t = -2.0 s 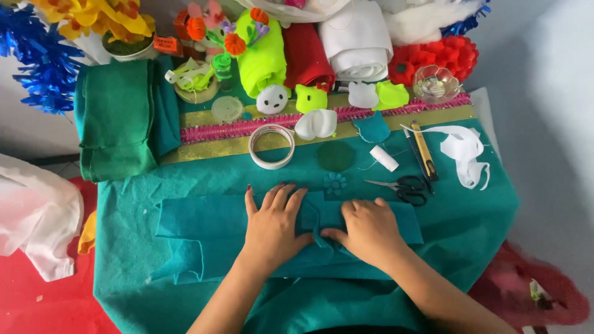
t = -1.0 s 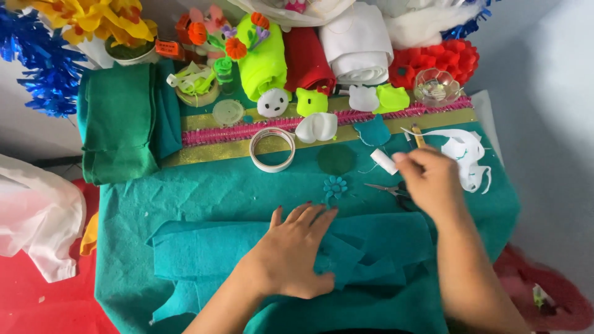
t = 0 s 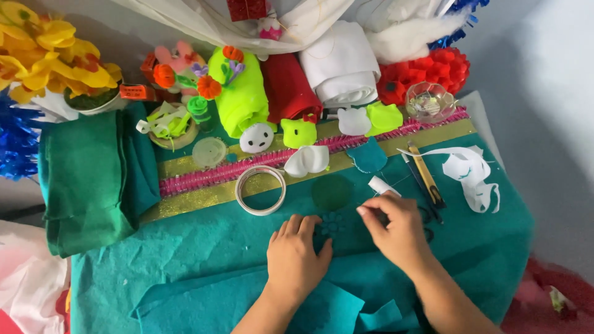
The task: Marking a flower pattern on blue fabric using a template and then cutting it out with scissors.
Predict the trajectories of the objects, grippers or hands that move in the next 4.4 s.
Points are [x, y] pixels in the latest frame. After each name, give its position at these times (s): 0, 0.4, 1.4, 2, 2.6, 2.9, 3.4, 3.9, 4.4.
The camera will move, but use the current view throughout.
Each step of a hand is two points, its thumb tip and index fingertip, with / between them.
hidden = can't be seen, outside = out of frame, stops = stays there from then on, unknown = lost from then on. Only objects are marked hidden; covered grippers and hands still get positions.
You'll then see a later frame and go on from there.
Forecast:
dark blue pencil with white cap: [422, 188] [422, 188] [423, 171] [404, 219] [378, 221] [392, 202] [396, 203] [401, 211] [423, 223]
teal felt flower: [331, 224] [331, 224] [331, 224] [326, 216] [326, 211] [323, 211] [324, 213] [315, 215] [315, 215]
tiny teal felt circle: [232, 158] [232, 158] [232, 158] [232, 158] [232, 158] [232, 158] [232, 158] [232, 158] [228, 144]
left hand: [328, 241]/[317, 222] [331, 229]/[320, 201] [328, 228]/[316, 204] [327, 227]/[324, 220] [315, 216]/[312, 200] [312, 215]/[314, 201] [316, 211]/[313, 208] [293, 203]/[288, 205] [221, 149]/[233, 142]
right hand: [360, 211]/[363, 211] [408, 207]/[405, 199] [418, 173]/[424, 169] [383, 212]/[395, 212] [352, 209]/[352, 193] [372, 200]/[354, 214] [378, 198]/[358, 206] [378, 195]/[364, 194] [402, 195]/[394, 183]

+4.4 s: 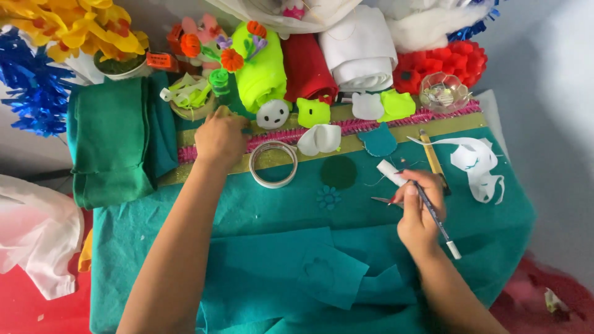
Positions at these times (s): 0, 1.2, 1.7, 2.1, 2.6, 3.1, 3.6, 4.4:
dark blue pencil with white cap: [432, 210] [443, 182] stops
tiny teal felt circle: [245, 131] [324, 190] [321, 191] [322, 196] [328, 196] [312, 199] [296, 202] hidden
left hand: [238, 136]/[249, 130] [315, 200]/[314, 175] [292, 212]/[301, 196] [315, 210]/[313, 194] [321, 202]/[319, 197] [318, 217]/[317, 187] [298, 209]/[296, 199] [298, 193]/[303, 187]
right hand: [412, 183]/[405, 173] [328, 189]/[328, 194] [333, 194]/[332, 191] [332, 194]/[330, 190] [339, 193]/[333, 191] [331, 196]/[333, 193] stops

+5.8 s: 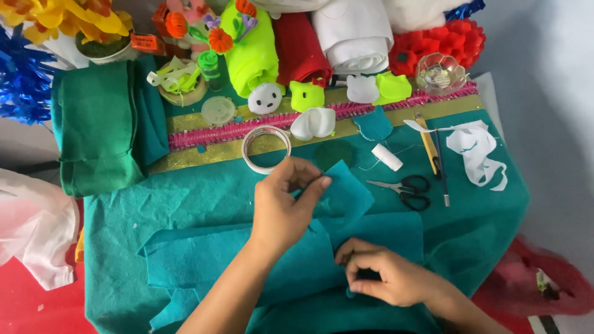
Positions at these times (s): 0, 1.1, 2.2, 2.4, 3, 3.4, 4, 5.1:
small teal felt piece with flower cutout: [338, 197] [351, 198] [343, 195] stops
dark blue pencil with white cap: [442, 168] [441, 166] [488, 152] [492, 158] [452, 149] [436, 152] [391, 143] [371, 144]
left hand: [326, 180]/[317, 178] [355, 197]/[350, 180] [409, 271]/[400, 206] [411, 266]/[400, 201] [404, 260]/[396, 197] [404, 258]/[395, 194] [403, 255]/[406, 200] [404, 257]/[406, 202]
right hand: [347, 285]/[353, 288] [436, 151]/[443, 148] [484, 156]/[486, 146] [486, 157]/[476, 157] [427, 161]/[425, 157] [413, 166]/[409, 162] [378, 156]/[377, 147] [363, 154]/[362, 150]

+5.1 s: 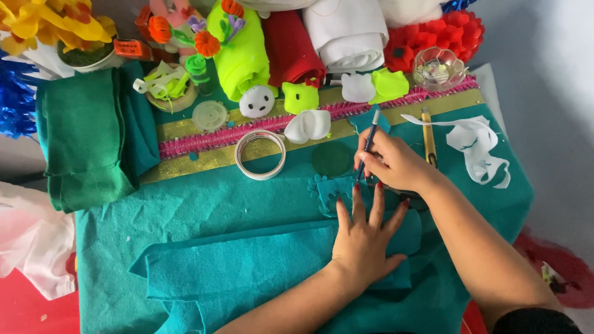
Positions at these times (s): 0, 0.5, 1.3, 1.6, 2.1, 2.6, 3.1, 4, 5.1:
dark blue pencil with white cap: [368, 147] [379, 152] [368, 173] [363, 173] [465, 140] [415, 189] [398, 189] stops
left hand: [407, 260]/[407, 203] [403, 259]/[402, 216] [350, 200]/[340, 183] [349, 201]/[341, 188] [359, 199]/[352, 180] [359, 203]/[349, 180] stops
right hand: [360, 156]/[359, 151] [367, 165]/[368, 160] [358, 182]/[360, 174] [357, 177]/[364, 176] [445, 132]/[432, 134] [381, 184]/[375, 181] [371, 187]/[367, 183] [371, 186]/[366, 182] [371, 187]/[366, 189]

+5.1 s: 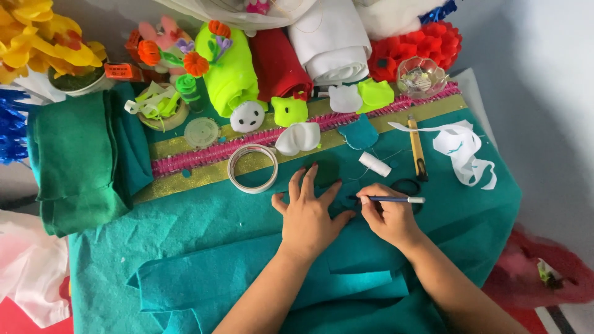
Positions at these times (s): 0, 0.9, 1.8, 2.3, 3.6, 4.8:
small teal felt piece with flower cutout: [341, 203] [342, 203] [370, 263] [365, 243] [372, 261] [389, 265]
dark blue pencil with white cap: [386, 199] [449, 174] [420, 152] stops
black-handled scissors: [397, 195] [397, 195] [430, 176] [397, 288] [394, 291] [404, 300]
left hand: [349, 212]/[337, 186] [343, 210]/[335, 190] [362, 252]/[373, 228] [336, 237]/[320, 224] [358, 262]/[330, 289] [367, 274]/[365, 295]
right hand: [360, 194]/[356, 197] [439, 168]/[444, 171] [440, 194]/[445, 174] [408, 314]/[375, 289] [404, 320]/[364, 284] [403, 318]/[380, 247]

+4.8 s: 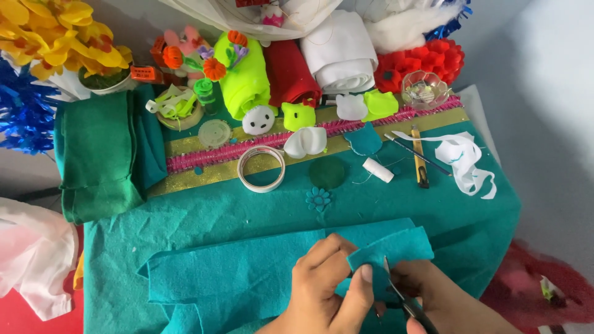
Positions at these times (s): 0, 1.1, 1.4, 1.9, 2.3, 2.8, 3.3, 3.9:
small teal felt piece with flower cutout: [388, 259] [387, 260] [390, 264] [387, 261] [387, 267] [388, 265] [386, 275] [378, 280]
black-handled scissors: [402, 297] [396, 296] [399, 299] [394, 294] [391, 295] stops
left hand: [367, 266]/[365, 287] [374, 275]/[372, 282] [377, 278]/[369, 282] [372, 273]/[364, 287] [371, 273]/[361, 287] [370, 273]/[353, 288] [371, 276]/[354, 299] [367, 276]/[368, 301]
right hand: [401, 314]/[380, 248] [399, 307]/[370, 263] [399, 312]/[382, 251] [394, 316]/[382, 276] [393, 315]/[362, 275] [387, 311]/[366, 291] [384, 254]/[359, 279] [378, 287]/[365, 289]

